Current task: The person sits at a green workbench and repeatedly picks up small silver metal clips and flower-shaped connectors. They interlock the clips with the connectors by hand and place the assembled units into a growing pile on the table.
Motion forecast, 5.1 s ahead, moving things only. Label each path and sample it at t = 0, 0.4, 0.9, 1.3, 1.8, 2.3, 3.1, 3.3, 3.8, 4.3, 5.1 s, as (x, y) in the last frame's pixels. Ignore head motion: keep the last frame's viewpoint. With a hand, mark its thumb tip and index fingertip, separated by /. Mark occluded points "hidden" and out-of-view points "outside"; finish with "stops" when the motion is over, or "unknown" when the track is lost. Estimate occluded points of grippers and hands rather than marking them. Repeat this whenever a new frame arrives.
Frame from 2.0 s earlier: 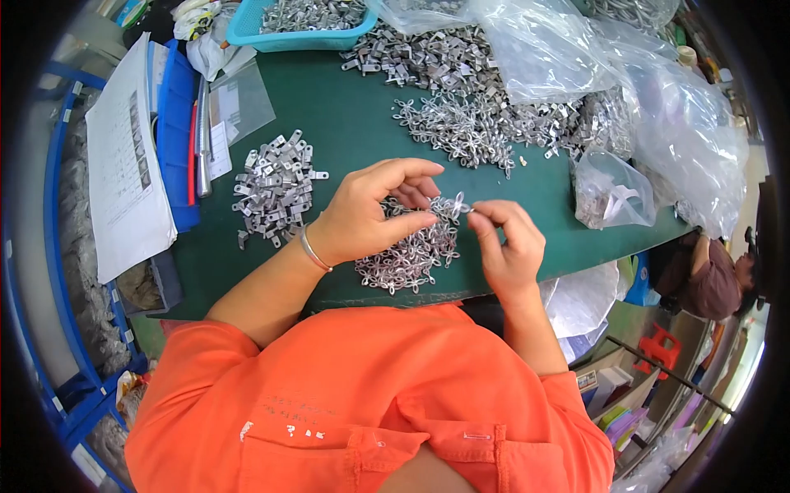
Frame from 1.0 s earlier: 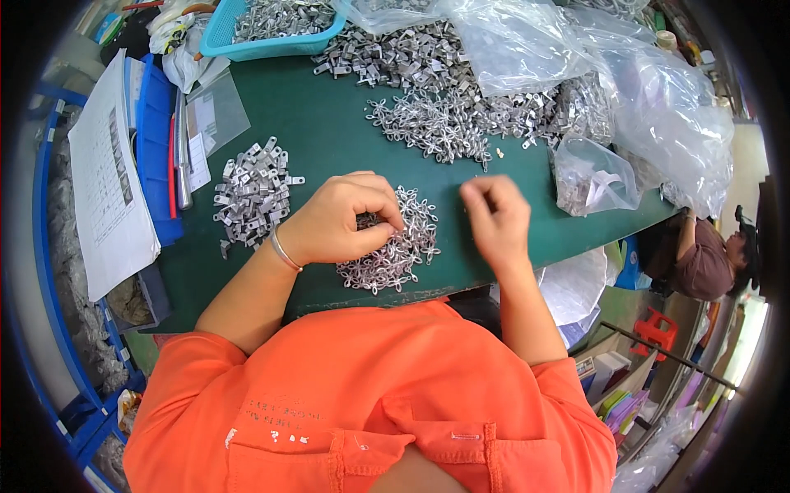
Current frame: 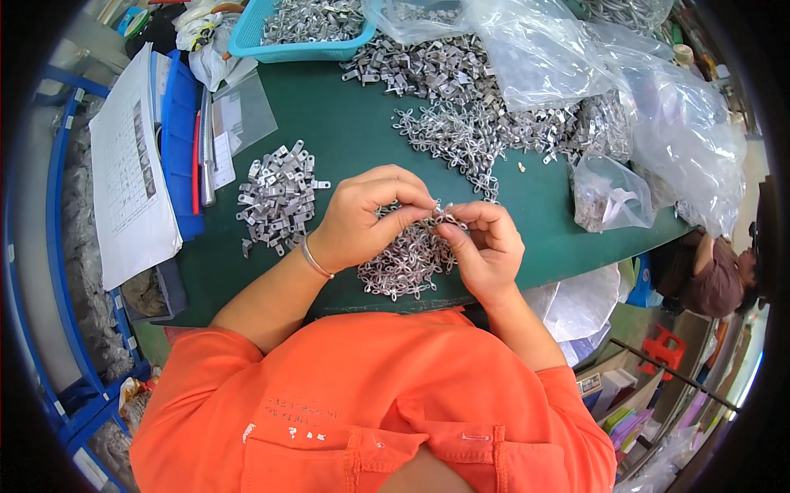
silver flower-shaped connector: hidden hidden hidden (485, 185) (446, 220) (448, 219) hidden hidden hidden hidden hidden
silver flower-shaped connector: hidden hidden hidden hidden hidden hidden (490, 203) (450, 226) (442, 234) (447, 223) hidden
silver flower-shaped connector: hidden hidden hidden hidden hidden hidden hidden hidden hidden (485, 177) (475, 190)
left hand: (421, 213)/(428, 200) (416, 204)/(424, 196) (422, 214)/(428, 198) (407, 233)/(416, 229) (426, 225)/(431, 205) (423, 222)/(426, 211) (408, 223)/(419, 218) (427, 219)/(436, 203) (427, 225)/(435, 215) (422, 216)/(427, 210) (423, 218)/(430, 195)
right hand: (443, 228)/(456, 209) (454, 223)/(460, 215) (458, 224)/(455, 222) (490, 193)/(496, 187) (459, 226)/(470, 220) (463, 230)/(472, 221) (495, 210)/(499, 207) (465, 230)/(460, 223) (456, 237)/(453, 224) (457, 238)/(464, 227) (482, 207)/(489, 205)

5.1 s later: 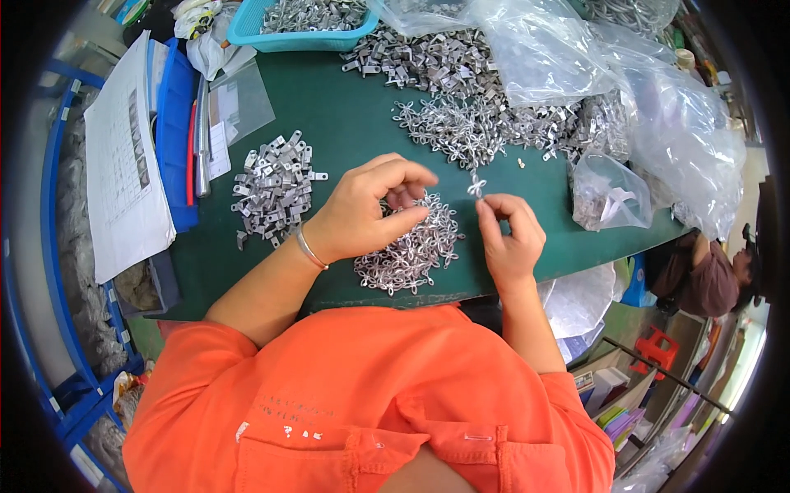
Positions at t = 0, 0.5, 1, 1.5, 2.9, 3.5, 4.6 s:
silver flower-shaped connector: (476, 185) (453, 219) (401, 93) hidden hidden hidden hidden
silver flower-shaped connector: hidden hidden hidden hidden (453, 196) (455, 206) (436, 176)
left hand: (423, 212)/(431, 189) (430, 226)/(434, 218) (377, 102)/(375, 90) (395, 137)/(395, 117) (429, 186)/(443, 179) (433, 199)/(445, 193) (416, 172)/(424, 163)
right hand: (482, 202)/(490, 201) (459, 227)/(483, 220) (483, 223)/(493, 210) (470, 168)/(479, 161) (484, 204)/(468, 203) (477, 214)/(471, 202) (494, 189)/(494, 182)

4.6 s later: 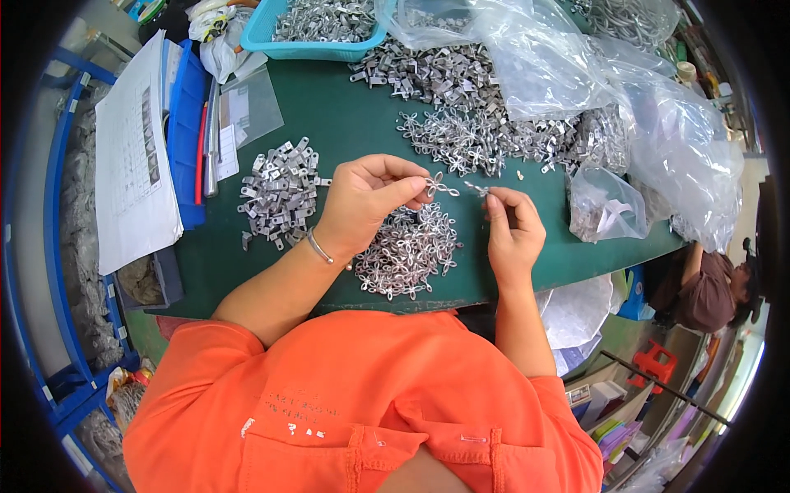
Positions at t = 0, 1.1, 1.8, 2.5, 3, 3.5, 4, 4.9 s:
silver flower-shaped connector: (479, 190) (481, 206) hidden hidden hidden hidden hidden hidden
silver flower-shaped connector: hidden hidden (450, 210) (424, 206) (435, 205) (442, 208) (456, 215) (451, 220)
left hand: (417, 180)/(425, 172) (416, 180)/(421, 172) (429, 183)/(429, 165) (407, 193)/(408, 181) (409, 191)/(412, 183) (415, 198)/(418, 184) (434, 207)/(440, 188) (437, 209)/(444, 196)
right hand: (492, 199)/(493, 193) (497, 213)/(495, 200) (474, 224)/(471, 216) (437, 226)/(443, 213) (458, 223)/(462, 211) (468, 228)/(474, 219) (473, 231)/(478, 223) (469, 234)/(462, 234)

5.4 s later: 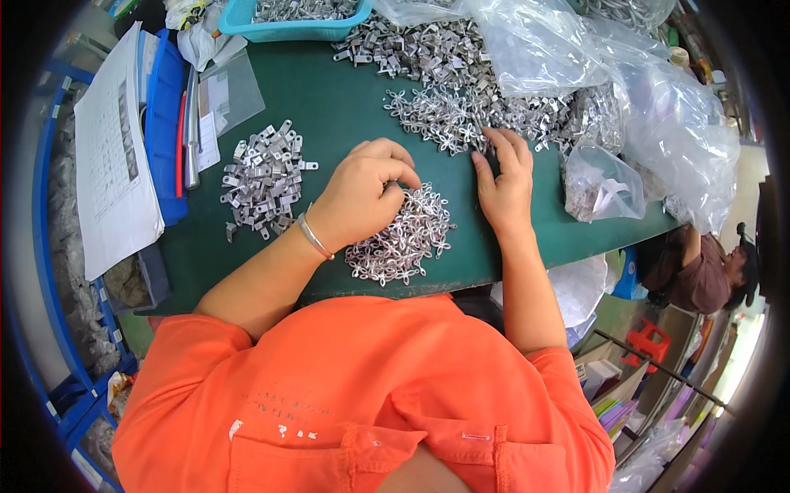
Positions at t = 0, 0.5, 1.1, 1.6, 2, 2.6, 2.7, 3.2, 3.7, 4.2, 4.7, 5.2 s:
silver flower-shaped connector: hidden (492, 168) (453, 198) (449, 204) (404, 193) hidden hidden hidden hidden hidden hidden hidden
silver flower-shaped connector: hidden hidden (485, 174) (485, 174) (487, 176) (473, 197) (468, 199) (457, 204) hidden hidden hidden hidden
silver flower-shaped connector: hidden hidden hidden hidden hidden hidden hidden hidden hidden (492, 157) (447, 196) (452, 196)
left hand: (391, 183)/(410, 183) (413, 190)/(422, 188) (429, 199)/(435, 183) (430, 204)/(434, 193) (388, 186)/(394, 187) (408, 189)/(413, 178) (428, 205)/(432, 184) (431, 211)/(434, 194) (408, 214)/(410, 208) (411, 195)/(413, 190) (423, 191)/(429, 184) (418, 188)/(427, 177)
right hand: (481, 157)/(489, 136) (500, 181)/(506, 176) (464, 209)/(471, 202) (481, 202)/(464, 204) (499, 186)/(502, 183) (494, 201)/(491, 192) (489, 203)/(485, 194) (472, 212)/(478, 203) (479, 198)/(480, 192) (491, 173)/(498, 170) (455, 204)/(465, 201) (467, 207)/(472, 200)

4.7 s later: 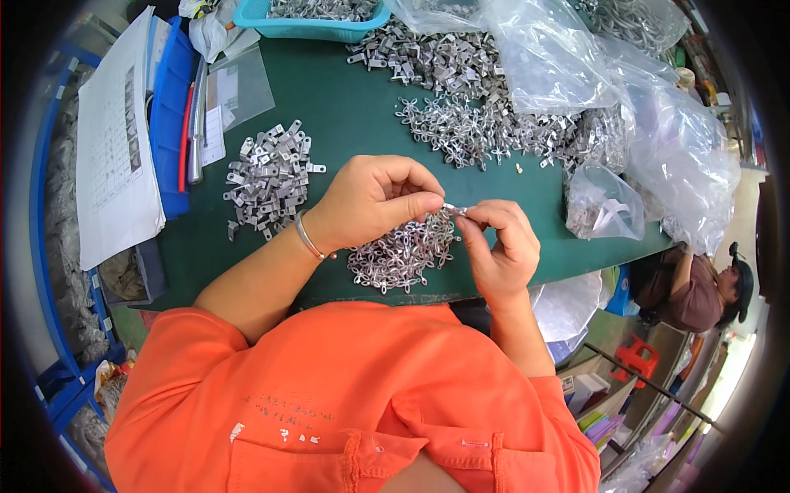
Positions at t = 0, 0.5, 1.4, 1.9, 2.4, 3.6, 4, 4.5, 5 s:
silver flower-shaped connector: hidden hidden (482, 155) (483, 178) (452, 199) (459, 210) hidden hidden hidden
silver flower-shaped connector: hidden hidden hidden hidden hidden (482, 178) (451, 208) (450, 204) (436, 213)
left hand: (431, 202)/(437, 195) (427, 199)/(436, 188) (408, 200)/(421, 203) (429, 203)/(441, 179) (431, 205)/(432, 187) (428, 210)/(433, 191) (429, 209)/(430, 197) (425, 203)/(431, 165) (420, 199)/(427, 198)
right hand: (461, 217)/(472, 214) (473, 219)/(478, 213) (483, 164)/(490, 159) (493, 187)/(493, 179) (475, 213)/(496, 204) (493, 191)/(496, 189) (462, 217)/(471, 216) (463, 220)/(483, 219) (456, 223)/(460, 218)

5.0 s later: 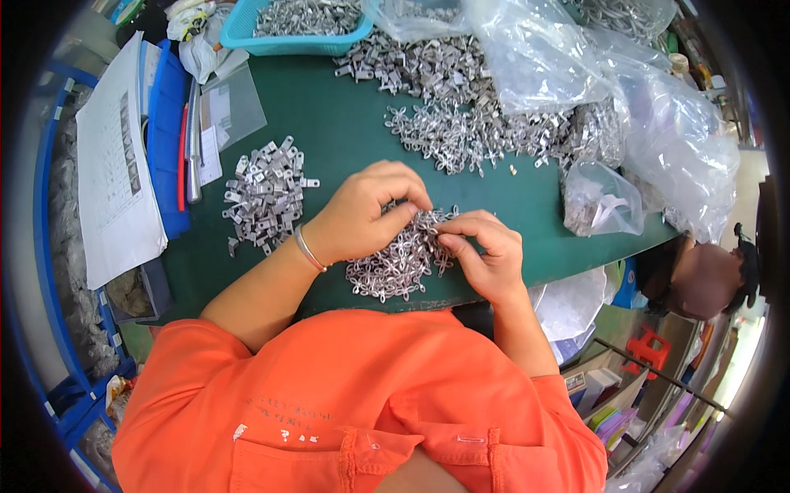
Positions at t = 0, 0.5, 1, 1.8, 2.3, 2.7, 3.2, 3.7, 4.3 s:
silver flower-shaped connector: hidden hidden (478, 155) (443, 198) (445, 196) (443, 205) hidden hidden hidden
silver flower-shaped connector: hidden hidden hidden hidden hidden hidden (486, 154) (451, 201) (444, 209)
left hand: (414, 208)/(422, 207) (430, 220)/(441, 196) (432, 226)/(443, 203) (426, 207)/(425, 189) (427, 204)/(429, 178) (423, 209)/(425, 202) (419, 221)/(418, 222) (428, 209)/(433, 190) (428, 211)/(427, 203)
right hand: (453, 230)/(456, 225) (487, 164)/(495, 158) (485, 162)/(492, 161) (459, 205)/(481, 187) (464, 202)/(471, 190) (464, 211)/(462, 204) (495, 170)/(499, 160) (470, 206)/(475, 201) (468, 215)/(461, 210)

